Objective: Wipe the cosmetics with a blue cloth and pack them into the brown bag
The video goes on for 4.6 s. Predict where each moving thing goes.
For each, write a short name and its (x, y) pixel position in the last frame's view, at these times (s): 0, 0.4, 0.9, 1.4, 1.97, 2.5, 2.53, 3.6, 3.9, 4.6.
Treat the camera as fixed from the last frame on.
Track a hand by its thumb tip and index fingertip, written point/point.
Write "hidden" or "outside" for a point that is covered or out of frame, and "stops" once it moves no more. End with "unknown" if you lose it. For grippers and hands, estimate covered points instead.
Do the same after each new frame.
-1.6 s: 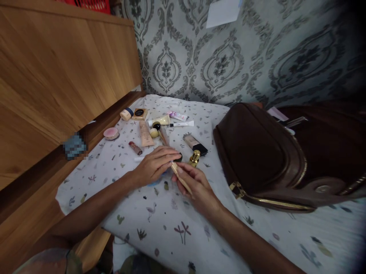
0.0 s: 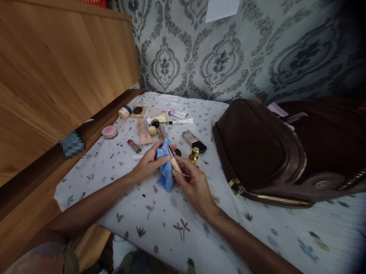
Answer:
blue cloth: (165, 167) (163, 172) (167, 169) (168, 173) (162, 167) (158, 169) (158, 169) (157, 167) (153, 168) (143, 172)
cream-yellow tube with silver cap: (176, 164) (178, 170) (188, 165) (193, 161) (174, 167) (173, 178) (173, 178) (168, 166) (166, 171) (169, 168)
left hand: (171, 155)/(171, 143) (165, 146)/(171, 146) (161, 143)/(160, 133) (173, 163)/(175, 156) (171, 157)/(168, 155) (167, 154)/(165, 155) (166, 154)/(165, 155) (162, 151)/(161, 151) (160, 151)/(165, 152) (154, 153)/(161, 159)
right hand: (171, 169)/(171, 158) (175, 164)/(171, 161) (172, 166)/(177, 168) (178, 160)/(182, 163) (171, 171)/(166, 170) (168, 168)/(169, 178) (168, 168)/(168, 177) (167, 172)/(171, 176) (167, 173)/(166, 180) (167, 174)/(171, 172)

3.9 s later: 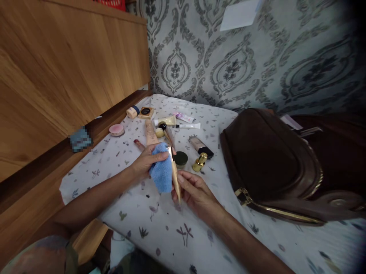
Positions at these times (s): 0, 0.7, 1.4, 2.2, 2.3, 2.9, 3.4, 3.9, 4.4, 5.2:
blue cloth: (162, 170) (152, 173) (163, 176) (154, 180) (163, 181) (174, 184) (175, 195) (176, 195) (166, 175) (187, 202)
cream-yellow tube with silver cap: (174, 174) (177, 171) (176, 164) (204, 159) (199, 155) (186, 175) (182, 167) (179, 166) (180, 172) (204, 173)
left hand: (171, 153)/(173, 155) (165, 154)/(170, 161) (178, 159)/(181, 168) (172, 175)/(163, 176) (182, 171)/(180, 172) (181, 159)/(180, 161) (189, 180)/(189, 172) (190, 179)/(184, 173) (172, 153)/(170, 155) (206, 180)/(198, 169)
right hand: (176, 176)/(173, 183) (175, 177)/(178, 176) (176, 173)/(175, 175) (243, 171)/(237, 168) (233, 175)/(228, 171) (199, 192)/(197, 191) (197, 198)/(190, 202) (190, 201)/(189, 203) (196, 194)/(189, 187) (262, 192)/(230, 180)

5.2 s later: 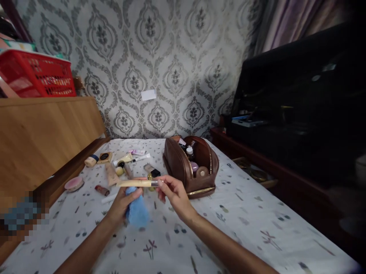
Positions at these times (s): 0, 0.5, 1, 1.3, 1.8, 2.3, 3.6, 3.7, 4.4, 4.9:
blue cloth: (137, 210) (160, 188) (178, 171) (179, 170) (181, 169) (181, 168) (180, 170) stops
cream-yellow tube with silver cap: (138, 183) (193, 134) (194, 124) (182, 137) hidden hidden hidden hidden hidden hidden
left hand: (143, 188)/(143, 185) (176, 163)/(191, 158) (171, 166)/(182, 158) (172, 165)/(184, 157) (174, 163)/(185, 156) (173, 164)/(186, 156) (175, 167)/(187, 157) (175, 167)/(187, 157) (177, 165)/(187, 157) (179, 164)/(189, 156)
right hand: (158, 180)/(155, 182) (212, 132)/(207, 136) (205, 117)/(202, 118) (187, 129)/(184, 129) (177, 138)/(175, 137) (178, 140)/(176, 139) (179, 142)/(178, 142) (178, 142)/(178, 142) (181, 145)/(178, 141) (182, 147)/(178, 142)

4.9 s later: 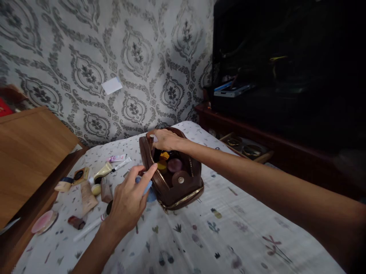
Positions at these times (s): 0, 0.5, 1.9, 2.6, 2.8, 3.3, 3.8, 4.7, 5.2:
blue cloth: (149, 190) (149, 190) (105, 179) (109, 180) (99, 187) (88, 216) (83, 225) (88, 234) (101, 229)
white tube with black cap: (122, 164) (122, 164) (122, 164) (112, 157) (98, 166) (88, 190) (75, 197) (104, 214) (109, 204)
left hand: (143, 181)/(155, 165) (143, 182)/(155, 166) (103, 171)/(106, 168) (112, 166)/(111, 165) (100, 173)/(97, 178) (87, 201)/(94, 196) (79, 205)/(85, 203) (80, 220)/(77, 218) (100, 237)/(107, 219)
right hand: (154, 147)/(150, 141) (158, 138)/(155, 137) (126, 212)/(124, 212) (127, 214)/(128, 214) (127, 213)/(129, 213) (121, 221)/(124, 219) (117, 222)/(120, 222) (100, 236)/(108, 230) (101, 233)/(107, 226)

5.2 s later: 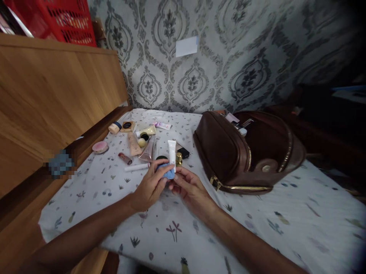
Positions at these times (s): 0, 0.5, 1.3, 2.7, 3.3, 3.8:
blue cloth: (167, 171) (163, 168) (155, 166) (144, 155) (142, 155) (158, 172)
white tube with black cap: (172, 156) (160, 164) (163, 173) (159, 172) (157, 173) (159, 167)
left hand: (164, 177)/(175, 166) (158, 170)/(163, 167) (157, 171)/(165, 169) (147, 158)/(152, 153) (147, 158)/(152, 154) (160, 175)/(166, 172)
right hand: (173, 174)/(169, 172) (164, 179)/(162, 179) (163, 182)/(165, 181) (163, 183)/(163, 181) (163, 181)/(163, 180) (167, 179)/(165, 173)

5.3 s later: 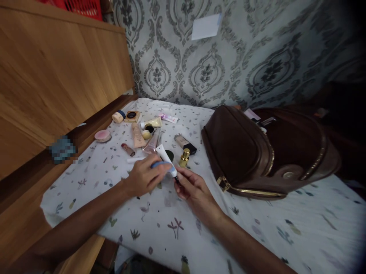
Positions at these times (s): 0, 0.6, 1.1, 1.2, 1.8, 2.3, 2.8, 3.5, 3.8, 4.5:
blue cloth: (163, 166) (149, 158) (146, 165) (147, 164) (147, 167) (158, 173) (233, 209) (278, 190) (275, 187) (270, 186)
white tube with black cap: (166, 160) (165, 163) (164, 160) (164, 160) (163, 160) (180, 163) (300, 195) outside (319, 103) (256, 108)
left hand: (164, 169)/(171, 165) (155, 148)/(158, 148) (153, 146)/(151, 150) (152, 145)/(151, 150) (151, 146)/(149, 152) (162, 146)/(157, 150) (244, 172)/(228, 183) (269, 173)/(291, 158) (262, 172)/(285, 158) (261, 173)/(281, 159)
right hand: (176, 173)/(170, 170) (174, 174)/(166, 170) (175, 174)/(175, 169) (176, 172)/(176, 171) (178, 170)/(178, 178) (204, 180)/(203, 173) outside outside (357, 89)/(336, 84) (261, 108)/(252, 107)

